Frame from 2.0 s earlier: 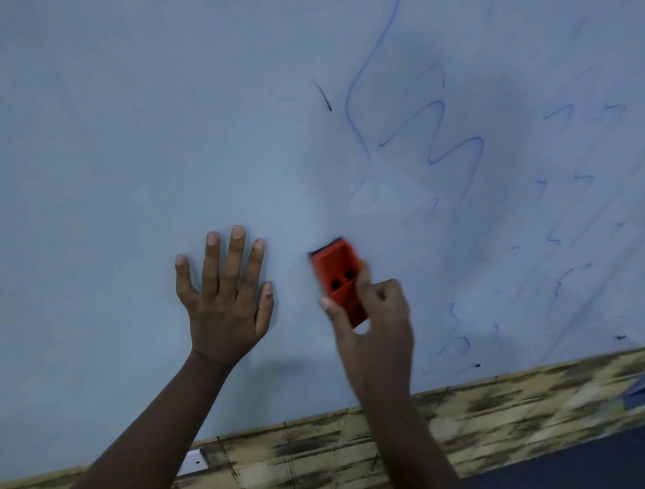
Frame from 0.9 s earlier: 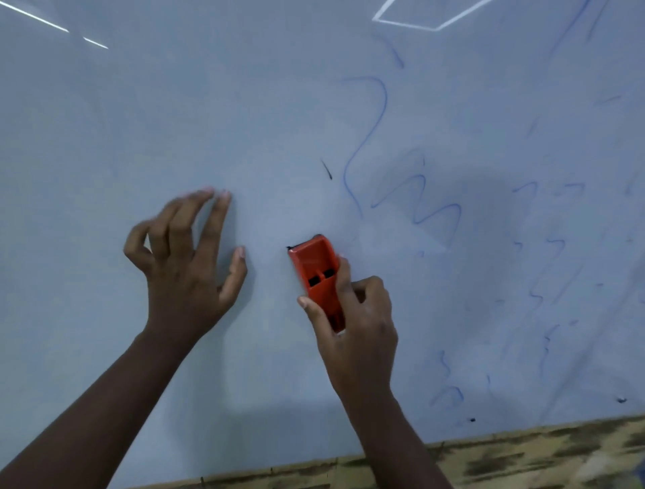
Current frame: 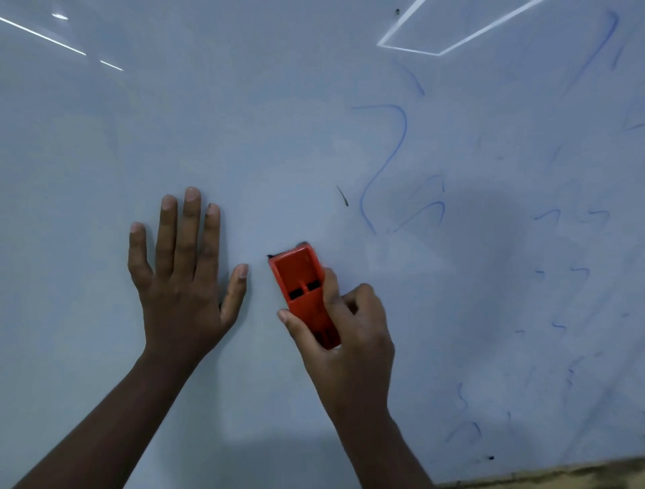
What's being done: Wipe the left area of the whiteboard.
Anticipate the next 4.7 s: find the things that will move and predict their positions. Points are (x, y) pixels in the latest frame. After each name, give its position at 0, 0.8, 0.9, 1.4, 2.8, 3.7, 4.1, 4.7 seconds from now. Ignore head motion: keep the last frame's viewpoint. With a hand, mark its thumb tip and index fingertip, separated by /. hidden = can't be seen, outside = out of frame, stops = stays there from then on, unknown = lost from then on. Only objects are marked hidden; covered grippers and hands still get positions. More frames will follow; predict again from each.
red whiteboard eraser: (307, 295) (374, 244) (294, 274) (395, 229) (489, 129) (520, 49) outside outside
left hand: (234, 260)/(197, 205) (232, 266)/(195, 216) (233, 267)/(195, 216) (230, 273)/(196, 223) (189, 119)/(130, 32) (196, 77)/outside outside outside
right hand: (286, 310)/(326, 266) (339, 262)/(381, 226) (275, 290)/(316, 243) (385, 233)/(429, 194) (461, 119)/(535, 79) (510, 31)/outside (352, 4)/outside outside

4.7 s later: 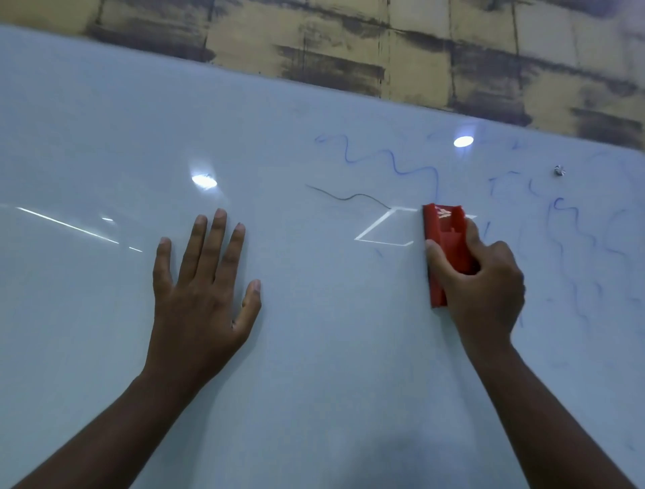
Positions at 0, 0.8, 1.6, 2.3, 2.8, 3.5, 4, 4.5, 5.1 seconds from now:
red whiteboard eraser: (450, 252) (358, 190) (280, 156) (474, 146) (282, 120) (200, 124) (455, 145) (480, 160) (512, 161)
left hand: (245, 280)/(228, 224) (246, 243)/(225, 193) (236, 183)/(216, 133) (317, 207)/(306, 156) (321, 212)/(305, 172) (319, 228)/(306, 179) (312, 229)/(300, 188) (441, 208)/(431, 168) (435, 207)/(432, 169)
right hand: (433, 242)/(470, 217) (340, 181)/(373, 145) (256, 141)/(293, 105) (464, 126)/(486, 134) (268, 125)/(281, 71) (201, 131)/(190, 78) (447, 150)/(469, 120) (481, 171)/(498, 135) (495, 169)/(521, 141)

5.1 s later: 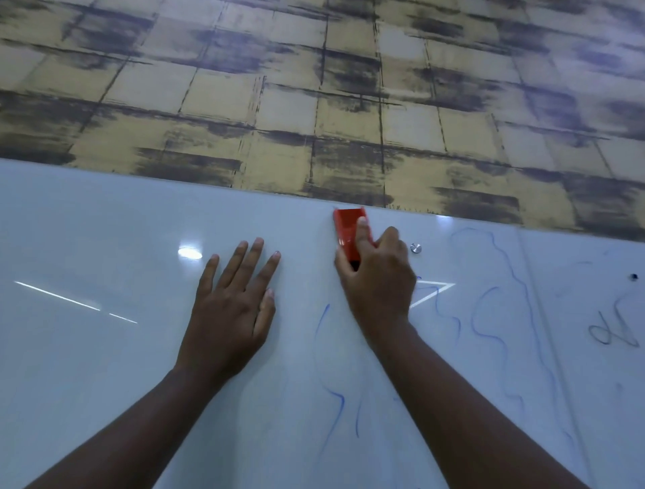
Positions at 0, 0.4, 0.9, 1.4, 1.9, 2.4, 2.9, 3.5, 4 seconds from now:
red whiteboard eraser: (355, 241) (350, 218) (312, 259) (397, 296) (309, 376) (391, 369) (333, 400) outside outside
left hand: (265, 291)/(268, 252) (262, 292)/(267, 253) (265, 294)/(263, 252) (251, 319)/(248, 272) (240, 335)/(242, 289) (228, 367)/(235, 321) (197, 407)/(218, 357) (169, 461)/(200, 402) outside/(184, 457)
right hand: (336, 250)/(363, 222) (346, 224)/(373, 197) (302, 271)/(328, 236) (389, 309)/(413, 279) (310, 397)/(320, 347) (384, 389)/(407, 341) (340, 430)/(352, 372) outside/(300, 479) outside

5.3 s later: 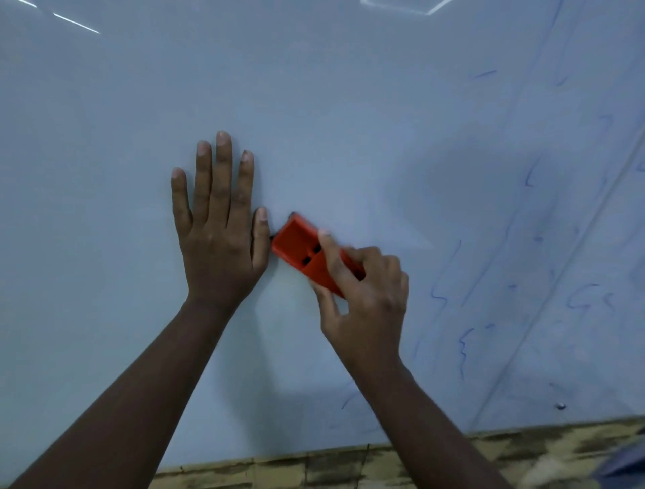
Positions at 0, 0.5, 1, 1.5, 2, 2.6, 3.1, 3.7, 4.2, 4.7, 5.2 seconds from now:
red whiteboard eraser: (316, 255) (448, 228) (318, 318) (392, 334) (360, 378) (363, 433) (372, 388) (300, 446) (408, 404) (423, 439) (410, 442)
left hand: (250, 202)/(229, 151) (255, 240)/(235, 197) (267, 282)/(249, 243) (267, 296)/(245, 260) (273, 322)/(254, 290) (265, 355)/(257, 326) (244, 367)/(244, 340) (227, 394)/(212, 362) (297, 382)/(289, 348) (338, 396)/(320, 353) (339, 401)/(324, 357)
right hand: (320, 281)/(328, 231) (426, 247)/(482, 215) (312, 338)/(334, 300) (372, 354)/(402, 332) (349, 398)/(374, 376) (351, 426)/(364, 432) (360, 393)/(366, 399) (294, 440)/(299, 443) (406, 400)/(404, 411) (419, 436)/(417, 445) (414, 438)/(409, 449)

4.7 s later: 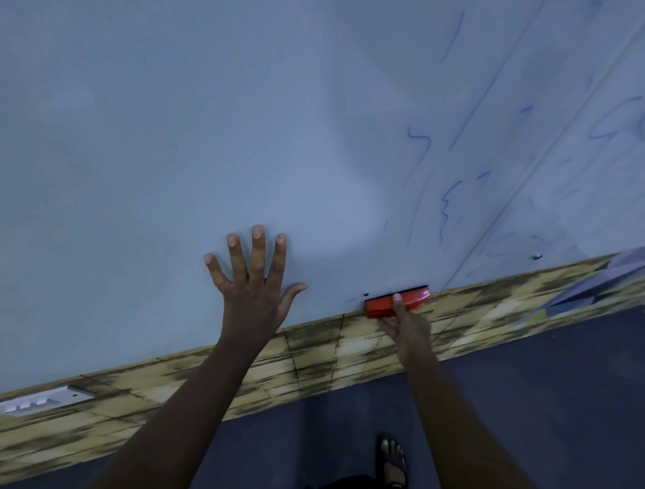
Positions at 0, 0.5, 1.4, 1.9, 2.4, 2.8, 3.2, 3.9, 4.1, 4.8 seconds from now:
red whiteboard eraser: (397, 302) (384, 306) (412, 292) (377, 273) (482, 202) (393, 246) (513, 180) (562, 112) (550, 72) (622, 18)
left hand: (302, 276)/(268, 232) (304, 281)/(275, 237) (309, 279)/(301, 242) (320, 245)/(312, 210) (309, 251)/(309, 212) (309, 229)/(312, 195) (298, 125)/(282, 54) (308, 117)/(285, 35) (309, 117)/(283, 34) (310, 119)/(285, 40)
right hand: (393, 300)/(390, 307) (388, 303)/(382, 312) (417, 282)/(416, 288) (377, 283)/(387, 250) (454, 228)/(492, 196) (398, 260)/(421, 216) (504, 184)/(508, 182) (547, 126)/(594, 83) (527, 96)/(575, 52) (599, 33)/outside

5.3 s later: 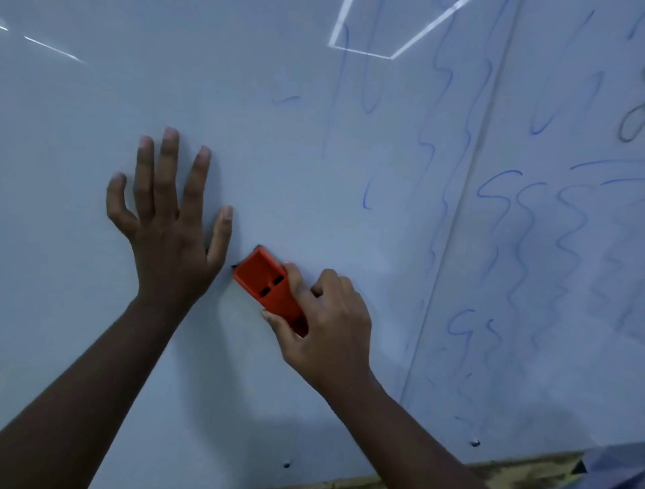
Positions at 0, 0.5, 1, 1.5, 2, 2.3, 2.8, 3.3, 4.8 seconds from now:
red whiteboard eraser: (274, 288) (444, 217) (311, 218) (428, 152) (304, 140) (427, 143) (233, 114) (424, 50) outside
left hand: (216, 202)/(186, 148) (217, 210)/(189, 158) (217, 218)/(189, 165) (193, 175)/(167, 123) (170, 125)/(143, 51) (172, 127)/(145, 57) (177, 130)/(144, 59) (171, 12)/outside outside
right hand: (267, 310)/(293, 266) (422, 217)/(459, 200) (299, 240)/(334, 197) (395, 157)/(438, 134) (285, 165)/(324, 125) (409, 134)/(449, 124) (216, 135)/(258, 96) (404, 37)/(457, 10) outside

